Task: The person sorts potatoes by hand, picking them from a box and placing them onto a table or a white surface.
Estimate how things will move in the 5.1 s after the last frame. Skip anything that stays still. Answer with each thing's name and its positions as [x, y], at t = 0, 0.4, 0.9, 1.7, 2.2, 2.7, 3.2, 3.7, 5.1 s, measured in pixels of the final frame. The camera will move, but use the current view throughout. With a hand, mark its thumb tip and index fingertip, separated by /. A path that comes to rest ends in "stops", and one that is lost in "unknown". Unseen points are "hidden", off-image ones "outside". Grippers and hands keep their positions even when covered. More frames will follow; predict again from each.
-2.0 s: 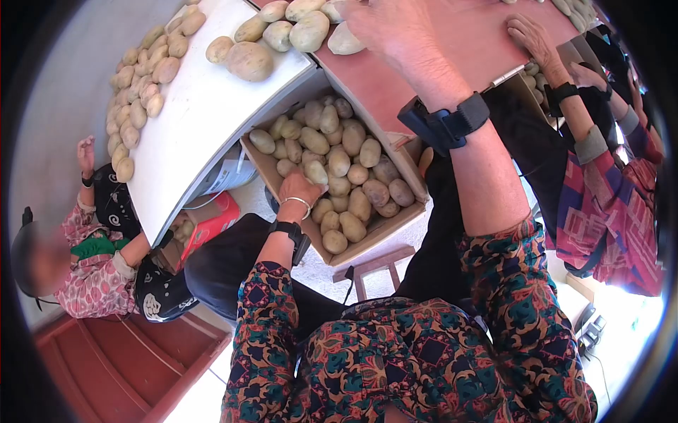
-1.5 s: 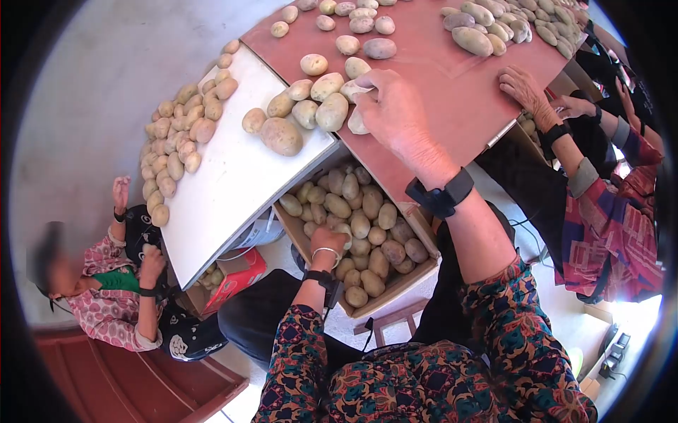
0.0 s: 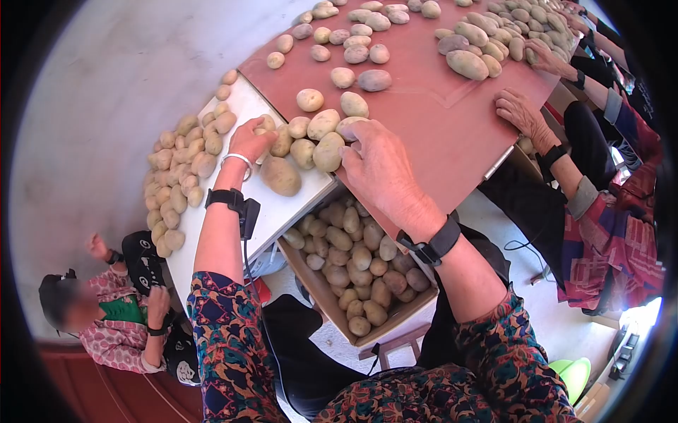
pale blemished potato: hidden hidden hidden hidden hidden hidden [327, 233] [285, 185] [284, 142]
small tan potato: hidden hidden hidden hidden hidden hidden [327, 257] [284, 224] hidden
left hand: [273, 133]/[258, 117] [245, 128]/[235, 118] [330, 264]/[331, 254] [355, 238]/[341, 228] [325, 233]/[307, 219] [327, 229]/[317, 212] [325, 236]/[320, 226] [281, 195]/[272, 183] [281, 145]/[271, 138]
right hand: [350, 151]/[350, 138] [360, 137]/[361, 129] [373, 128]/[370, 120] [362, 133]/[365, 131] [363, 131]/[366, 128] [356, 138]/[360, 136] [352, 135]/[355, 133] [354, 137]/[356, 127] [364, 133]/[366, 128]

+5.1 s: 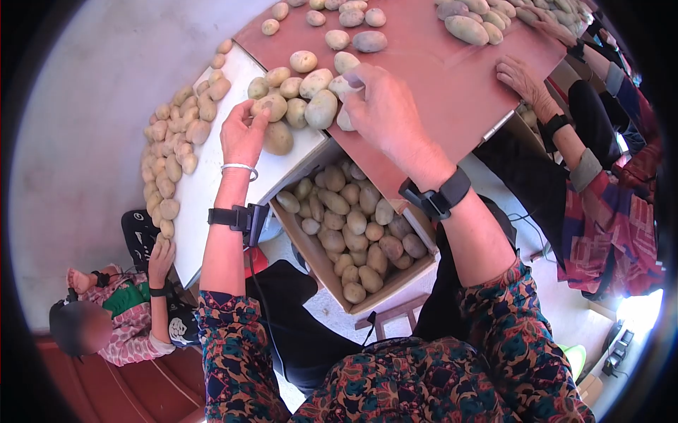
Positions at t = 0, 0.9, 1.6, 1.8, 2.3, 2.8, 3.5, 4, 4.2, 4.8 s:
oval yellow-tan potato: hidden hidden hidden hidden hidden [351, 220] [352, 218] [353, 216] [330, 217] [236, 146]
small pinkish potato: hidden hidden hidden hidden hidden [347, 242] [344, 242] [342, 242] [319, 249] [251, 171]
left hand: [266, 111]/[256, 105] [375, 179]/[357, 167] [306, 207]/[307, 210] [319, 208]/[318, 208] [379, 229]/[380, 210] [341, 226]/[342, 214] [373, 223]/[370, 211] [351, 216]/[356, 204] [315, 214]/[340, 210] [240, 150]/[229, 144]
right hand: [352, 94]/[354, 88] [357, 87]/[358, 74] [356, 87]/[361, 90] [351, 84]/[354, 87] [344, 90]/[344, 90] [350, 84]/[352, 85] [340, 88]/[339, 89] [348, 86]/[345, 89] [337, 94]/[336, 86] [338, 97]/[335, 96]

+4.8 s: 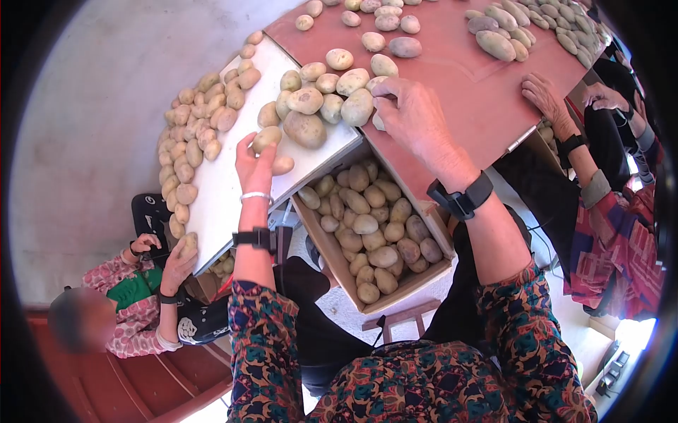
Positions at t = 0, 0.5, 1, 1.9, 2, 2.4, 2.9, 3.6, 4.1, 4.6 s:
small pinkish potato: [281, 165] [277, 178] [271, 167] [253, 130] stops
left hand: [272, 143]/[259, 136] [273, 155]/[262, 150] [261, 147]/[257, 149] [259, 137]/[247, 133] [257, 136]/[247, 131] [241, 136]/[227, 131] [340, 191]/[347, 179] [389, 240]/[388, 227] [411, 266]/[402, 240] [394, 235]/[388, 227]
right hand: [385, 101]/[381, 100] [381, 105]/[376, 102] [373, 107]/[370, 99] [371, 116]/[370, 112] [369, 115]/[370, 113] [392, 102]/[400, 69] [399, 77]/[412, 50] [388, 89]/[399, 61] [384, 89]/[387, 74] [381, 96]/[384, 86]

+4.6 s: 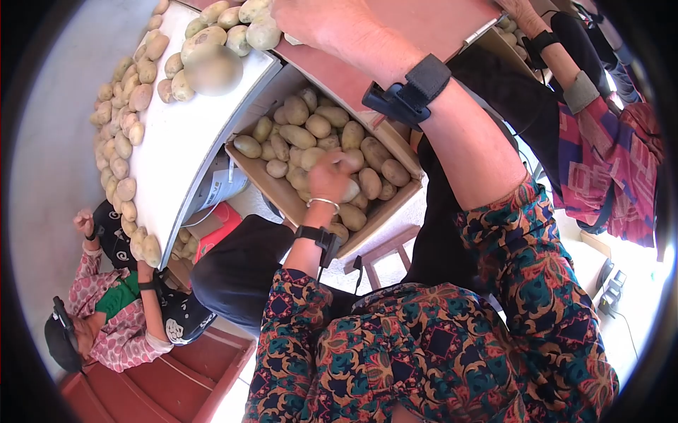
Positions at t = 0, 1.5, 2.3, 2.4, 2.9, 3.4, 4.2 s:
long tan potato: hidden [301, 141] [212, 75] [210, 75] [242, 100] [220, 115] [207, 106]
long pinkish-brown potato: hidden hidden [178, 109] [179, 110] [219, 136] [199, 150] [182, 144]
left hand: [351, 164]/[343, 155] [306, 145]/[291, 134] [210, 101]/[194, 70] [207, 96]/[197, 72] [201, 113]/[212, 109] [188, 127]/[188, 127] [166, 134]/[169, 128]
right hand: outside [274, 27]/[274, 2] [198, 73]/[222, 56] [193, 92]/[219, 72] [225, 103]/[250, 91] [209, 121]/[223, 105] [225, 129]/[232, 125]

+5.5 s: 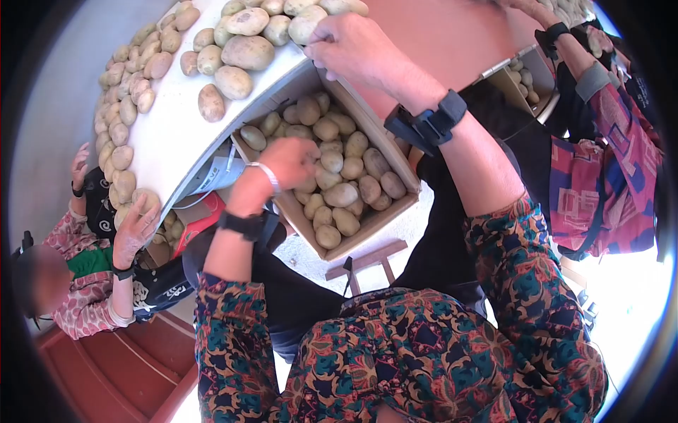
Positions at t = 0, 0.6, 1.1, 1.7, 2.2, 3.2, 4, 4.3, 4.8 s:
large tan potato: [341, 195] [335, 169] [270, 69] [289, 51] [287, 50] stops
left hand: [313, 169]/[313, 154] [345, 177]/[330, 161] [289, 78]/[253, 67] [302, 67]/[280, 51] [287, 73]/[274, 62] [336, 192]/[332, 174] [359, 179]/[345, 156] [358, 178]/[344, 159] [327, 148]/[302, 122]
right hand: [310, 51]/[318, 52] [321, 38]/[325, 40] [326, 90]/[334, 75] [333, 94]/[342, 81] [342, 89]/[345, 76] [337, 95]/[351, 85] [352, 94]/[347, 87] [341, 101]/[350, 88] [306, 117]/[312, 93]

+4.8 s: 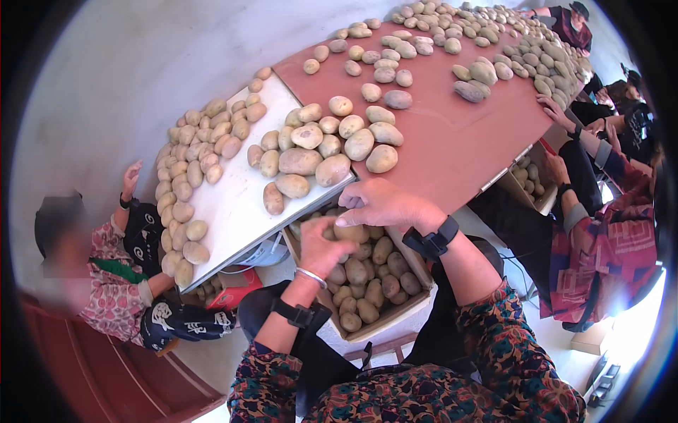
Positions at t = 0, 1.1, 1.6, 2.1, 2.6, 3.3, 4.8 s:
round pale potato: [351, 232] [317, 150] [363, 110] [352, 105] hidden hidden hidden
left hand: [355, 246]/[339, 224] [243, 185]/[242, 176] [237, 179]/[236, 179] [233, 176]/[229, 173] [221, 178]/[222, 174] [202, 190]/[201, 185] [197, 195]/[196, 190]
right hand: [343, 222]/[348, 205] [325, 130]/[311, 137] [355, 112]/[368, 94] [360, 109]/[348, 99] [361, 264]/[359, 245] [381, 287]/[383, 279] [357, 311]/[354, 296]

